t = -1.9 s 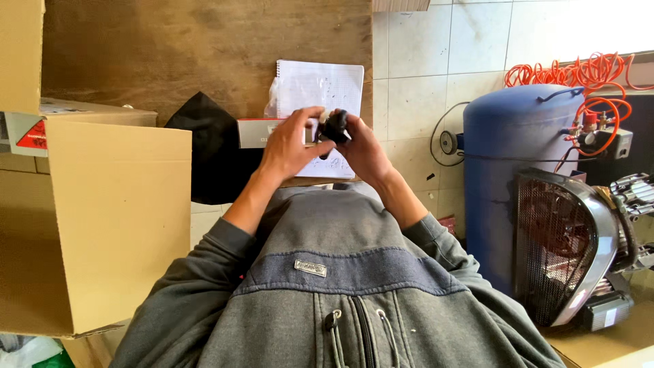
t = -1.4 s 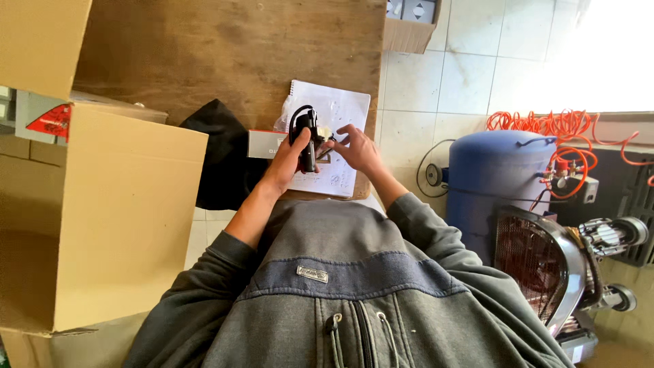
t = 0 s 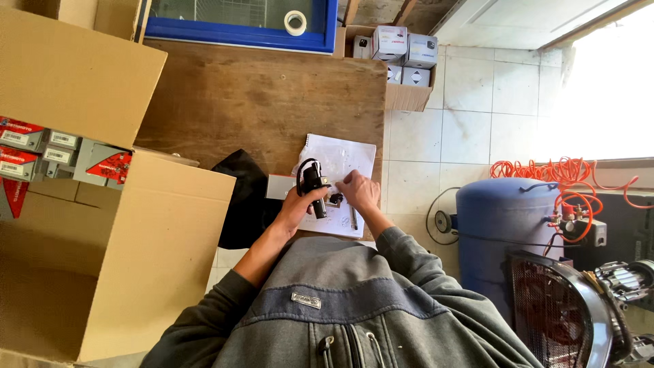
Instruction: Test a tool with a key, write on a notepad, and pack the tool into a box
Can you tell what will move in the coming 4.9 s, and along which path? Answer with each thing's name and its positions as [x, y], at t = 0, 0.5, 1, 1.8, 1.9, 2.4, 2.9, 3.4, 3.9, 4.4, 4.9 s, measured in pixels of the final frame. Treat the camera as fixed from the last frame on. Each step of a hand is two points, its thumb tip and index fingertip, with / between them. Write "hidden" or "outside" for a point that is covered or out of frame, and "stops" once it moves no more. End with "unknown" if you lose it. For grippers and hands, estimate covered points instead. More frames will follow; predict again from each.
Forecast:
black ignition switch with cable: [313, 185] [310, 181] [310, 180] [305, 161] [305, 159] [304, 157] [315, 156] [309, 165] [316, 166] [327, 169] [335, 164]
black-headed keys: [336, 198] [336, 198] [342, 200] [344, 195] [349, 197] [362, 203] [373, 211] [355, 212] [358, 203] [362, 193] [401, 178]
left hand: [327, 189]/[320, 190] [328, 184]/[319, 187] [326, 184]/[316, 187] [314, 157]/[311, 160] [314, 154]/[313, 159] [308, 151]/[317, 156] [318, 150]/[331, 155] [317, 162]/[322, 165] [341, 180]/[326, 160] [352, 180]/[337, 169] [356, 161]/[348, 164]
right hand: [336, 184]/[346, 183] [334, 189]/[345, 191] [336, 191]/[343, 191] [348, 187]/[351, 188] [354, 183]/[355, 184] [359, 177]/[371, 188] [361, 174]/[376, 190] [339, 182]/[361, 192] [343, 184]/[350, 165] [348, 195]/[354, 156] [376, 179]/[379, 172]

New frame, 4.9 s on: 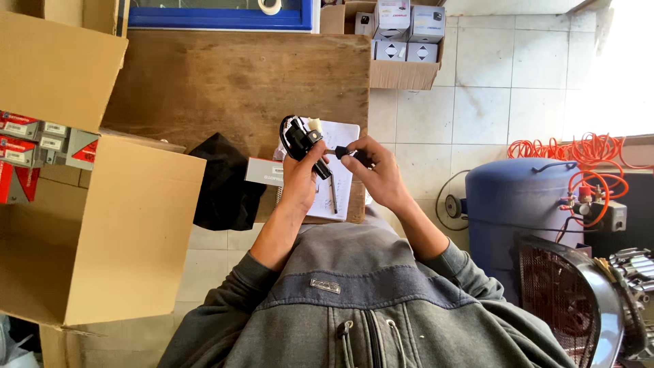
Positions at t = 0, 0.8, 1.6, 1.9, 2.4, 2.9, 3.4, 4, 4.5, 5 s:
black ignition switch with cable: [304, 144] [281, 137] [261, 132] [268, 135] [295, 141] [288, 144] [270, 143] [263, 143] [265, 151] [271, 150]
black-headed keys: [345, 153] [329, 166] [315, 163] [328, 161] [358, 164] [356, 165] [320, 180] [310, 176] [300, 190] [325, 176]
left hand: [324, 141]/[318, 144] [284, 138]/[296, 134] [268, 132]/[278, 132] [275, 135]/[282, 135] [303, 140]/[307, 136] [301, 145]/[296, 143] [279, 144]/[282, 145] [274, 147]/[277, 146] [273, 155]/[275, 152] [287, 155]/[281, 149]
right hand: [343, 158]/[348, 151] [326, 169]/[335, 168] [315, 165]/[320, 168] [327, 165]/[336, 167] [358, 166]/[367, 168] [357, 167]/[365, 170] [317, 184]/[327, 186] [298, 178]/[314, 178] [297, 175]/[297, 201] [308, 182]/[320, 174]

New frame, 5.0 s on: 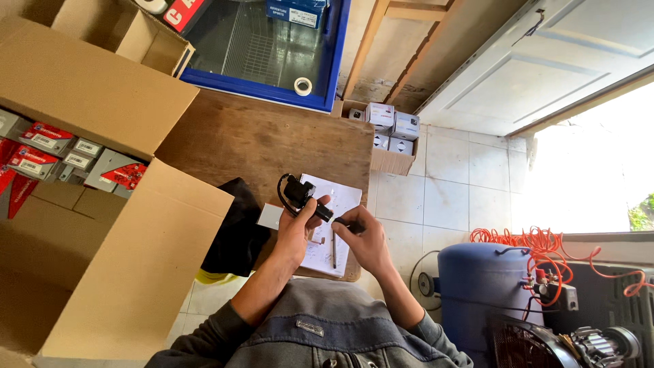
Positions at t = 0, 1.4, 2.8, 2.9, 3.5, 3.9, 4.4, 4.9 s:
black ignition switch with cable: [301, 195] [311, 189] [307, 197] [313, 197] [316, 197] [316, 198] [322, 191] [315, 185]
black-headed keys: [346, 224] [355, 215] [339, 196] [344, 194] [347, 198] [344, 202] [354, 206] [358, 203]
left hand: [316, 201]/[309, 196] [323, 192]/[313, 187] [326, 202]/[324, 193] [331, 201]/[331, 193] [337, 208]/[334, 205] [334, 211]/[332, 209] [340, 203]/[334, 194] [335, 195]/[332, 192]
right hand: [332, 226]/[341, 222] [344, 216]/[352, 215] [339, 198]/[349, 198] [345, 196]/[355, 197] [349, 197]/[358, 201] [348, 195]/[354, 195] [343, 207]/[351, 204] [345, 203]/[353, 204]

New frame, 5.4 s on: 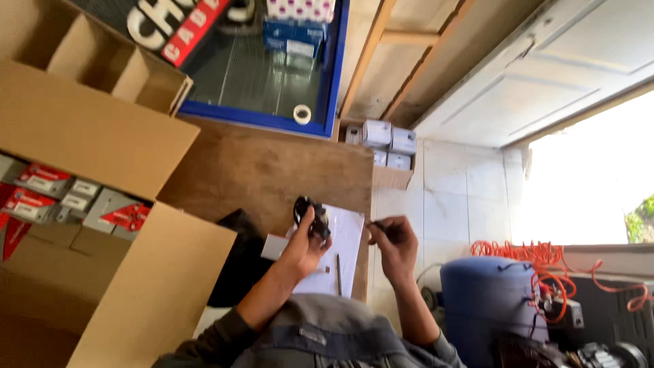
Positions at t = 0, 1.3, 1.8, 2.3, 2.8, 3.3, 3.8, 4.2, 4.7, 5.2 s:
black ignition switch with cable: [313, 219] [309, 208] [310, 210] [306, 209] [313, 222] [333, 232] [375, 239] [365, 227] [357, 240] [357, 253]
black-headed keys: [384, 229] [354, 226] [357, 232] [353, 227] [353, 240] [380, 252] [374, 261] [368, 267] [362, 275] hidden
left hand: [313, 209]/[319, 221] [314, 201]/[326, 216] [317, 205]/[326, 217] [318, 203]/[325, 219] [319, 213]/[324, 231] [335, 225]/[338, 248] [349, 252]/[344, 251] [335, 239]/[339, 236] [349, 238]/[343, 235] [347, 242]/[345, 236]
right hand: [370, 225]/[380, 228] [344, 224]/[349, 220] [347, 228]/[351, 233] [345, 231]/[351, 235] [346, 245]/[347, 231] [364, 251]/[368, 229] [362, 249]/[376, 232] [365, 233]/[372, 224] [387, 252]/[363, 241] [348, 261]/[357, 260]

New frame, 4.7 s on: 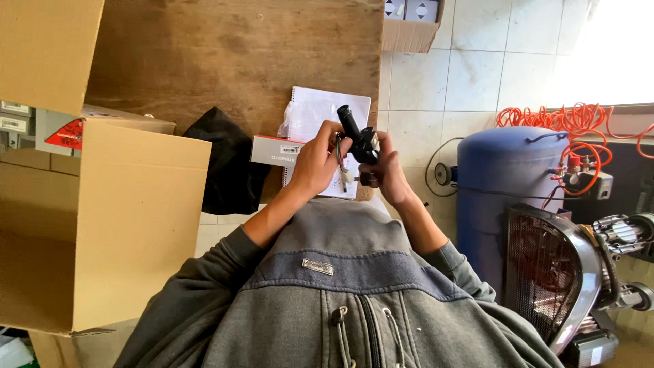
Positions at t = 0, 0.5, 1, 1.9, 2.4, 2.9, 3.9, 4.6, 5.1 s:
black ignition switch with cable: [360, 140] [364, 150] [368, 144] [354, 148] [355, 146] [366, 139] [373, 133] [365, 134] [354, 142]
black-headed keys: [368, 179] hidden hidden hidden hidden hidden hidden [375, 166] [384, 152]
clear plastic bag: [308, 114] [308, 114] [302, 118] [331, 132] [333, 113] [347, 112] [362, 117] [353, 121] [347, 135]
left hand: [349, 140]/[342, 135] [349, 141]/[347, 134] [315, 124]/[319, 112] [337, 130]/[335, 130] [330, 124]/[323, 112] [345, 134]/[344, 130] [356, 150]/[351, 146] [353, 139]/[352, 143] [336, 142]/[338, 149]
right hand: [398, 153]/[369, 138] [353, 161]/[364, 158] [360, 161]/[373, 157] [348, 162]/[358, 155] [350, 165]/[365, 152] [356, 150]/[370, 149] [367, 135]/[371, 145] [390, 143]/[368, 143] [365, 146]/[373, 148]

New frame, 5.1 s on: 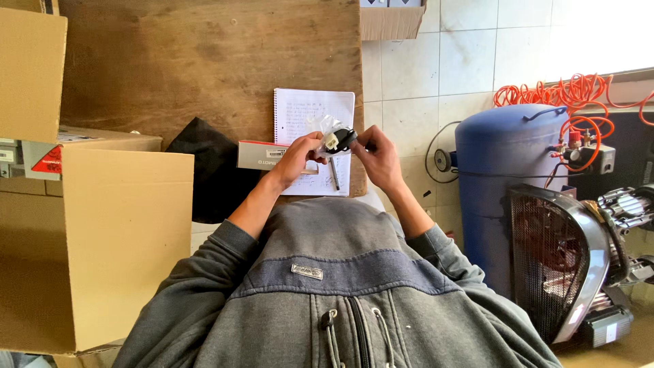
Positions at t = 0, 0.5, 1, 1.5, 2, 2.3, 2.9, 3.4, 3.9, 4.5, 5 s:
black ignition switch with cable: [338, 140] [335, 142] [332, 133] [331, 143] [336, 146] [332, 141] [332, 153] [329, 150] [332, 149] [328, 158] [330, 159]
black-headed keys: [370, 147] [373, 151] [374, 143] [369, 141] [360, 154] [353, 163] [347, 159] [340, 164] [335, 162] [346, 161] [335, 165]
clear plastic bag: [330, 134] [337, 140] [333, 129] [331, 140] [336, 145] [332, 138] [329, 152] [331, 147] [332, 148] [328, 155] [329, 161]
left hand: [320, 142]/[323, 149] [322, 138]/[315, 146] [322, 134]/[312, 141] [315, 117]/[314, 133] [328, 124]/[326, 131] [347, 166]/[332, 121] [345, 175]/[336, 137] [346, 171]/[338, 136] [341, 173]/[337, 134] [341, 179]/[335, 143] [339, 182]/[334, 146]
right hand: [350, 143]/[359, 144] [356, 144]/[363, 148] [358, 138]/[364, 142] [352, 135]/[358, 140] [327, 164]/[341, 134] [347, 142]/[350, 129] [347, 151]/[334, 127] [356, 162]/[341, 144] [353, 155]/[334, 141] [336, 166]/[324, 148] [333, 175]/[313, 153]

